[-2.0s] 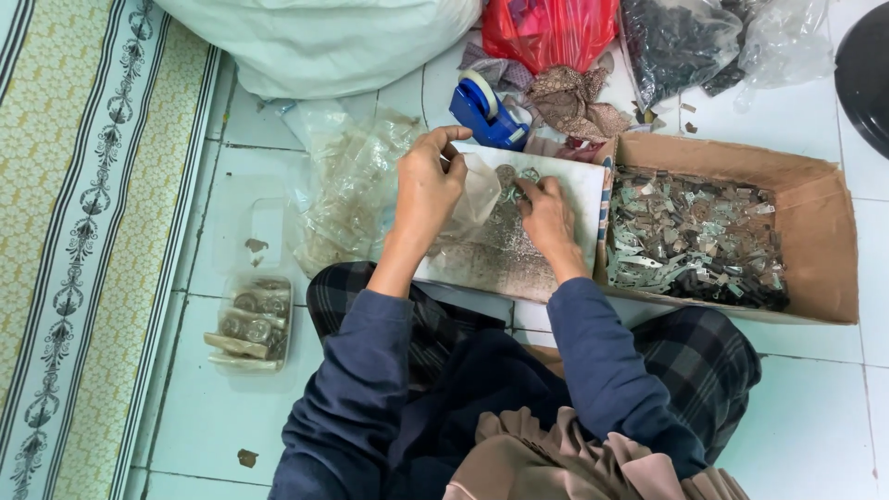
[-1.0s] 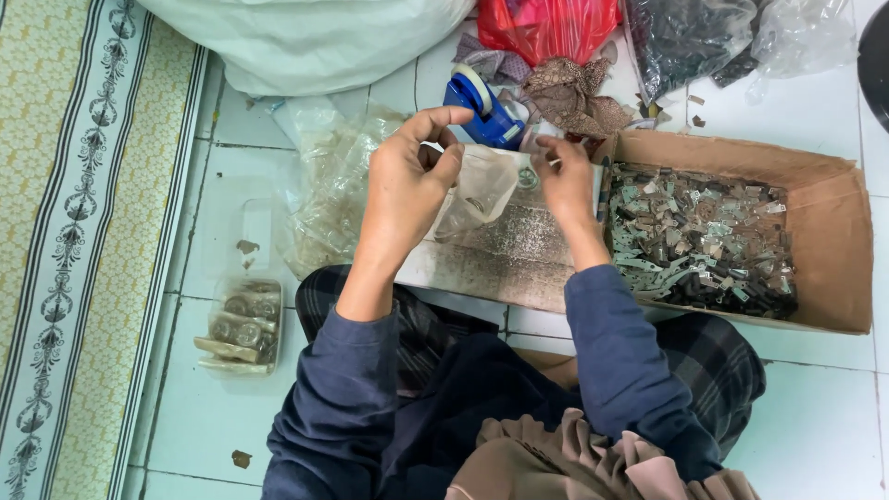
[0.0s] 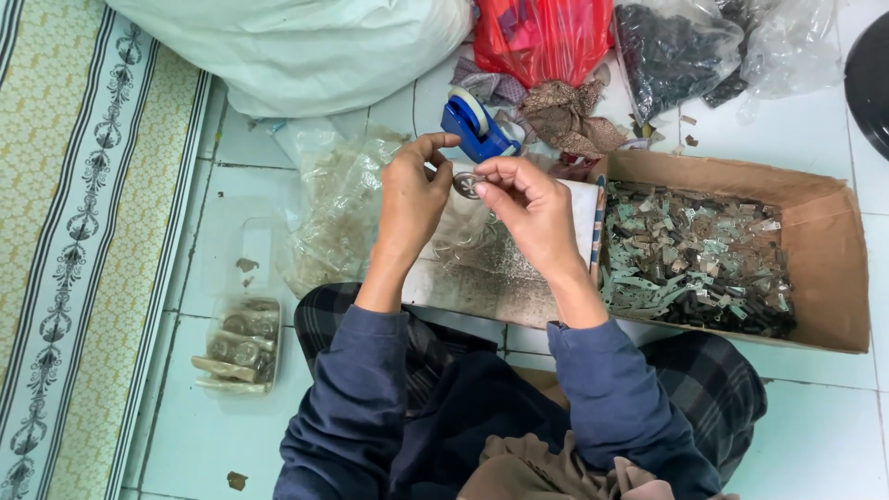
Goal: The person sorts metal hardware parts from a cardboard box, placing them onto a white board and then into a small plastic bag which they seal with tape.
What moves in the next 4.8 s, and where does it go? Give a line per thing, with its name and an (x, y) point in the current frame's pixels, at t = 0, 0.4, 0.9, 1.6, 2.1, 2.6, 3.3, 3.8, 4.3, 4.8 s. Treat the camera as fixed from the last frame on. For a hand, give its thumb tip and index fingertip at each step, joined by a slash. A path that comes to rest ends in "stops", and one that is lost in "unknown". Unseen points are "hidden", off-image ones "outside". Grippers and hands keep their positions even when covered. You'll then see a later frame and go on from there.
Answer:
small clear plastic bag: (465, 222) (468, 207) (456, 200) (470, 211) (468, 219) (469, 224) (470, 222) (463, 221) (467, 234) (474, 231)
shiny metal ring: hidden hidden (497, 190) (517, 201) (469, 215) hidden hidden hidden hidden hidden
shiny metal ring: hidden hidden (496, 210) (496, 210) (496, 220) (495, 230) hidden hidden hidden hidden
shiny metal ring: hidden hidden hidden hidden hidden hidden hidden (500, 208) (519, 202) hidden
left hand: (443, 168)/(454, 142) (440, 174)/(464, 158) (425, 181)/(456, 181) (451, 232)/(464, 192) (450, 234)/(455, 186) (449, 236)/(456, 193) (468, 242)/(459, 187) (458, 241)/(456, 186) (460, 241)/(463, 191) (459, 222)/(489, 183)
right hand: (473, 189)/(475, 173) (497, 171)/(486, 141) (499, 192)/(494, 177) (513, 211)/(518, 198) (506, 191)/(506, 178) (489, 240)/(505, 226) (489, 193)/(500, 178) (498, 214)/(505, 204) (536, 191)/(547, 181) (497, 249)/(492, 180)

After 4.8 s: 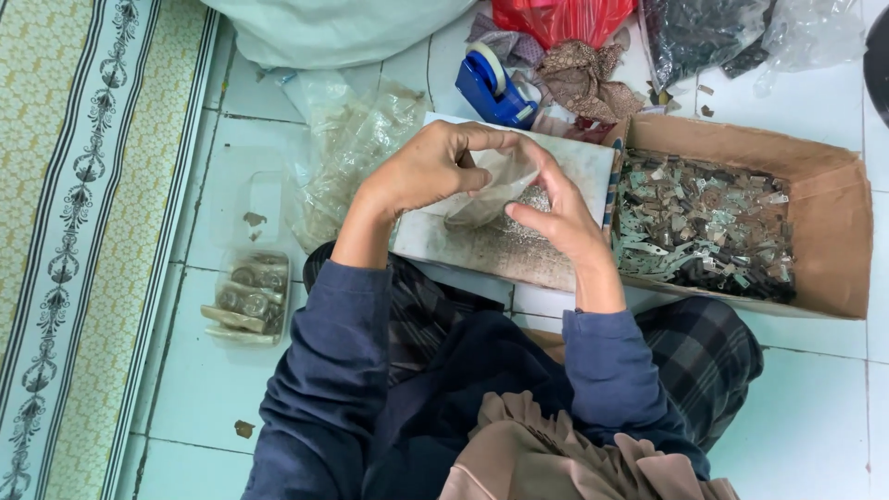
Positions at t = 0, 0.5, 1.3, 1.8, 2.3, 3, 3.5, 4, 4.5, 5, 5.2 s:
small clear plastic bag: (493, 187) (511, 182) (504, 220) (500, 240) (499, 248) (499, 242) (501, 237) (502, 217) (502, 213) (501, 208) (504, 205)
left hand: (479, 176)/(513, 138) (446, 111)/(456, 92) (462, 244)/(463, 187) (469, 257)/(495, 238) (501, 240)/(504, 199) (482, 254)/(495, 225) (476, 271)/(496, 262) (466, 244)/(460, 209) (483, 260)/(500, 229) (477, 251)/(498, 227) (479, 231)/(487, 221)
right hand: (515, 209)/(515, 137) (523, 178)/(537, 160) (505, 265)/(501, 257) (528, 288)/(497, 270) (506, 226)/(522, 192) (514, 231)/(515, 205) (521, 284)/(503, 260) (522, 249)/(541, 220) (513, 250)/(510, 229) (511, 255)/(511, 239) (519, 234)/(524, 230)

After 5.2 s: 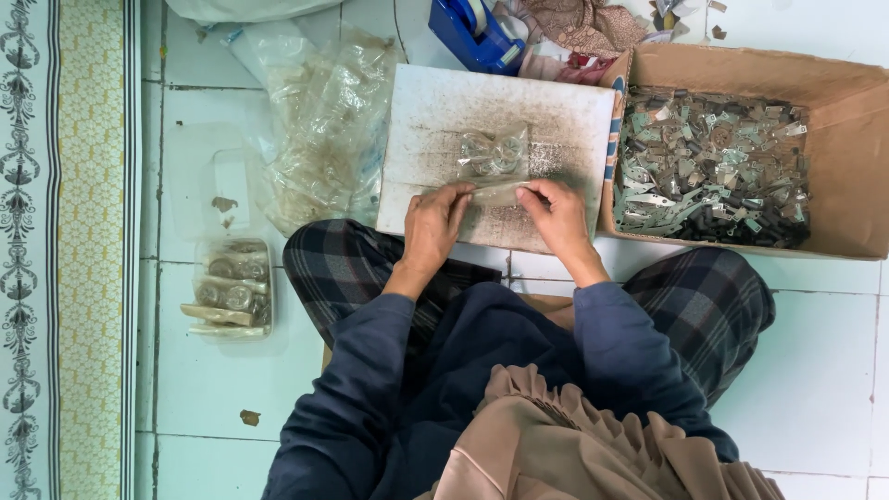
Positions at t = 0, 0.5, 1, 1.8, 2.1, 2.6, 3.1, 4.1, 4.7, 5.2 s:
strip of clear tape: hidden hidden hidden hidden hidden hidden (503, 53) (524, 119) (499, 179) (498, 182)
left hand: (468, 199)/(476, 186) (470, 181)/(480, 174) (483, 197)/(481, 186) (472, 177)/(487, 180) (469, 180)/(491, 182) (465, 176)/(487, 174) (458, 175)/(481, 176) (459, 171)/(477, 174) (457, 176)/(474, 181) (465, 180)/(479, 181)
right hand: (514, 196)/(519, 191) (519, 191)/(513, 187) (513, 203)/(513, 187) (523, 180)/(534, 172) (530, 92)/(538, 83) (499, 43)/(506, 46) (505, 48)/(514, 50) (530, 111)/(528, 108) (501, 181)/(506, 173) (513, 175)/(542, 145)

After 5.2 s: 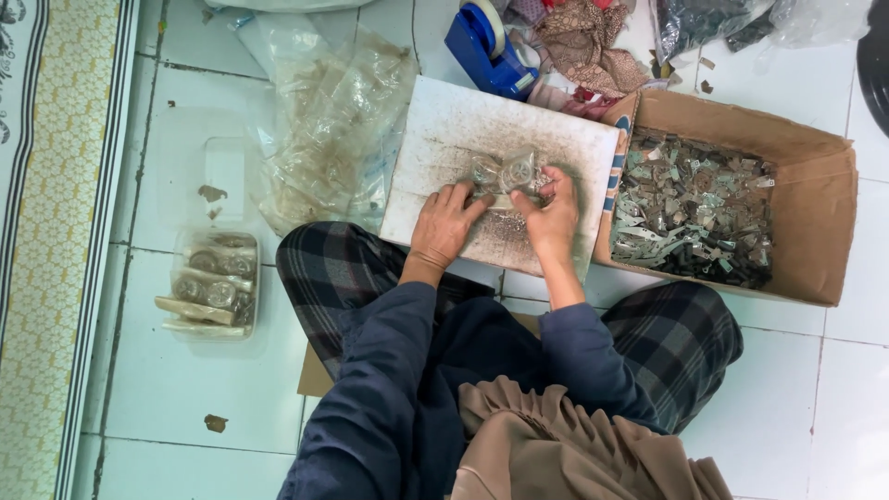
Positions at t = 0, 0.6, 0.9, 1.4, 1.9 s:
small clear plastic bag: (506, 181) (484, 182) (424, 211) (272, 262) (226, 257)
left hand: (475, 196)/(489, 199) (426, 199)/(436, 182) (424, 222)/(400, 204) (273, 254)/(257, 253) (222, 266)/(170, 271)
right hand: (516, 196)/(547, 172) (515, 161)/(515, 159) (459, 184)/(464, 188) (290, 265)/(285, 211) (270, 275)/(248, 240)

